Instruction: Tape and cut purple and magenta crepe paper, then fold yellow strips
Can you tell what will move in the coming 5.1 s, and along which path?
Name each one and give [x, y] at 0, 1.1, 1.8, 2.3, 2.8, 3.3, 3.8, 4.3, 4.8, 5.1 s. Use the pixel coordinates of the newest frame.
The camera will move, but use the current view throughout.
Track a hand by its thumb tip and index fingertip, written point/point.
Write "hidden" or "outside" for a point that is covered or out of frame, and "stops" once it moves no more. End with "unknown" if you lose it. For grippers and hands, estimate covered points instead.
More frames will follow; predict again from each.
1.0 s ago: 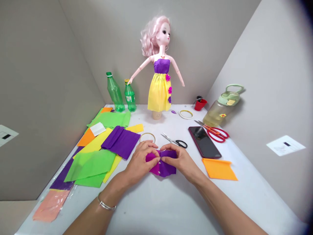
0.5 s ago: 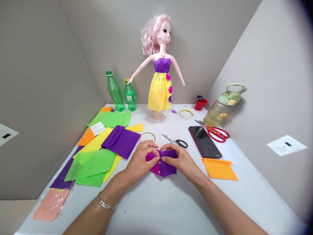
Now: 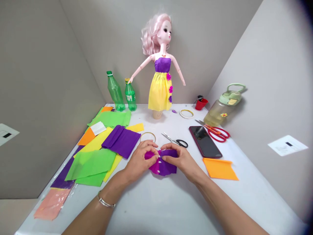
joined purple and magenta crepe paper: [161, 163] [162, 166] [160, 161] [164, 157] [163, 156] [163, 156] [163, 156] [165, 154] [167, 161] [162, 160]
left hand: [158, 155]/[158, 157] [160, 165]/[162, 153] [158, 161]/[159, 152] [160, 156]/[161, 157] [160, 155]/[160, 157] [159, 155]/[159, 156] [155, 152]/[155, 154] [153, 145]/[153, 143] [162, 168]/[165, 153] [157, 163]/[160, 159]
right hand: [162, 157]/[161, 150] [165, 157]/[162, 151] [163, 160]/[160, 151] [164, 155]/[162, 147] [164, 155]/[161, 146] [163, 156]/[161, 146] [164, 155]/[162, 147] [166, 152]/[163, 147] [168, 156]/[165, 151] [165, 159]/[160, 153]

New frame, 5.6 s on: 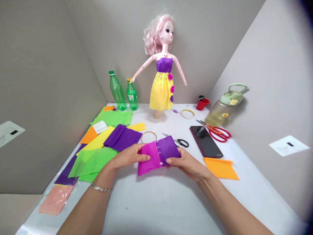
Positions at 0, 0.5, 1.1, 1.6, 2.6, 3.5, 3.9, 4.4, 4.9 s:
joined purple and magenta crepe paper: [158, 155] [158, 155] [166, 144] [167, 145] [167, 145] [173, 141] [165, 142] stops
left hand: [153, 158]/[156, 156] [154, 159]/[156, 156] [162, 154]/[163, 155] [161, 154]/[162, 154] [160, 153]/[161, 155] [169, 154]/[170, 150] [165, 151]/[166, 152] [165, 152]/[165, 150] [165, 152]/[165, 150]
right hand: [166, 161]/[164, 158] [163, 164]/[163, 159] [165, 153]/[163, 146] [164, 154]/[163, 147] [165, 155]/[164, 151] [169, 148]/[171, 149] [167, 151]/[170, 153] [165, 152]/[164, 143] [166, 152]/[164, 141]

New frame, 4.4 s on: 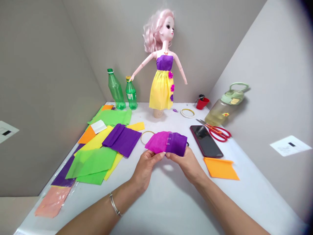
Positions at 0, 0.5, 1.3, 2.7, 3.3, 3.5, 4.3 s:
joined purple and magenta crepe paper: [167, 143] [167, 143] [173, 144] [170, 144] [162, 160] [156, 151] [154, 164]
left hand: [165, 152]/[165, 151] [165, 152]/[165, 151] [163, 153]/[162, 154] [151, 143]/[149, 146] [153, 158]/[160, 148] [153, 155]/[153, 149] [148, 149]/[150, 145]
right hand: [166, 152]/[164, 143] [166, 152]/[164, 141] [166, 152]/[168, 148] [167, 151]/[167, 146] [166, 161]/[164, 159] [167, 150]/[168, 153] [170, 169]/[160, 168]

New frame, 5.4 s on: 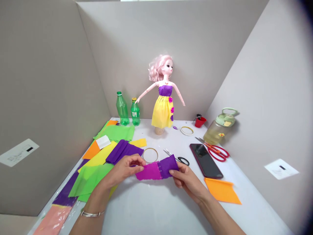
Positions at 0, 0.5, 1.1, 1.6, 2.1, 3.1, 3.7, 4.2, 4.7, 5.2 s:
joined purple and magenta crepe paper: [157, 170] [157, 199] [154, 216] [154, 215] [152, 212] [154, 217] [163, 199] [165, 200] [156, 189] [151, 206]
left hand: [146, 168]/[145, 168] [138, 192]/[144, 197] [138, 207]/[136, 203] [139, 203]/[138, 203] [139, 202]/[140, 198] [145, 200]/[141, 200] [141, 190]/[150, 188] [163, 216]/[165, 199] [139, 193]/[144, 196] [126, 200]/[136, 206]
right hand: [169, 171]/[168, 170] [172, 201]/[167, 203] [173, 216]/[163, 220] [161, 209]/[174, 209] [158, 201]/[166, 206] [157, 203]/[159, 208] [165, 179]/[166, 183] [168, 170]/[169, 174] [173, 182]/[173, 182] [173, 205]/[173, 204]

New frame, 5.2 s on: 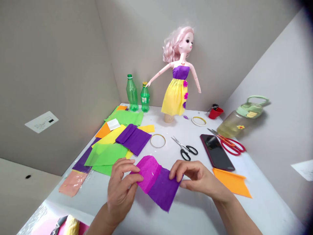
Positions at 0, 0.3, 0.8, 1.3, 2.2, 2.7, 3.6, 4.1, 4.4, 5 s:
joined purple and magenta crepe paper: [156, 181] [154, 180] [156, 185] [156, 179] [163, 172] [162, 166] [173, 177] [160, 179] [162, 182] [163, 185]
left hand: [133, 174]/[142, 179] [134, 172]/[144, 178] [143, 171]/[148, 179] [154, 168]/[153, 173] [153, 174]/[149, 166] [147, 184]/[151, 173] [158, 166]/[158, 168] [160, 169]/[161, 165] [161, 175]/[162, 168] [160, 177]/[161, 172]
right hand: [179, 184]/[178, 184] [172, 184]/[171, 179] [166, 175]/[162, 166] [171, 166]/[167, 186] [175, 155]/[175, 155] [171, 164]/[171, 160] [187, 184]/[181, 173] [170, 171]/[172, 175] [168, 172]/[167, 177] [166, 173]/[169, 179]

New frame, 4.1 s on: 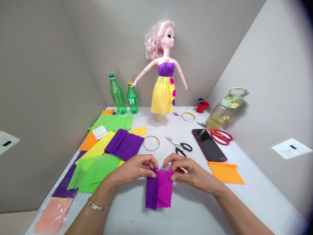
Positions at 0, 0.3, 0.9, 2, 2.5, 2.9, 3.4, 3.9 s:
joined purple and magenta crepe paper: [159, 189] [161, 191] [163, 193] [158, 179] [127, 135] [119, 134] [113, 136] [132, 132]
small green bottle with yellow cap: [133, 99] [133, 99] [133, 99] [133, 99] [133, 99] [132, 99] [130, 111] [168, 164]
left hand: [158, 177]/[159, 171] [160, 183]/[159, 174] [159, 184]/[159, 178] [156, 166]/[155, 168] [116, 131]/[116, 130] [109, 131]/[107, 127] [99, 129]/[101, 129] [117, 124]/[116, 126]
right hand: [169, 178]/[171, 182] [166, 179]/[167, 184] [165, 179]/[168, 184] [168, 158]/[166, 160] [137, 124]/[140, 117] [131, 98]/[134, 95] [129, 120]/[131, 109] [169, 177]/[165, 153]

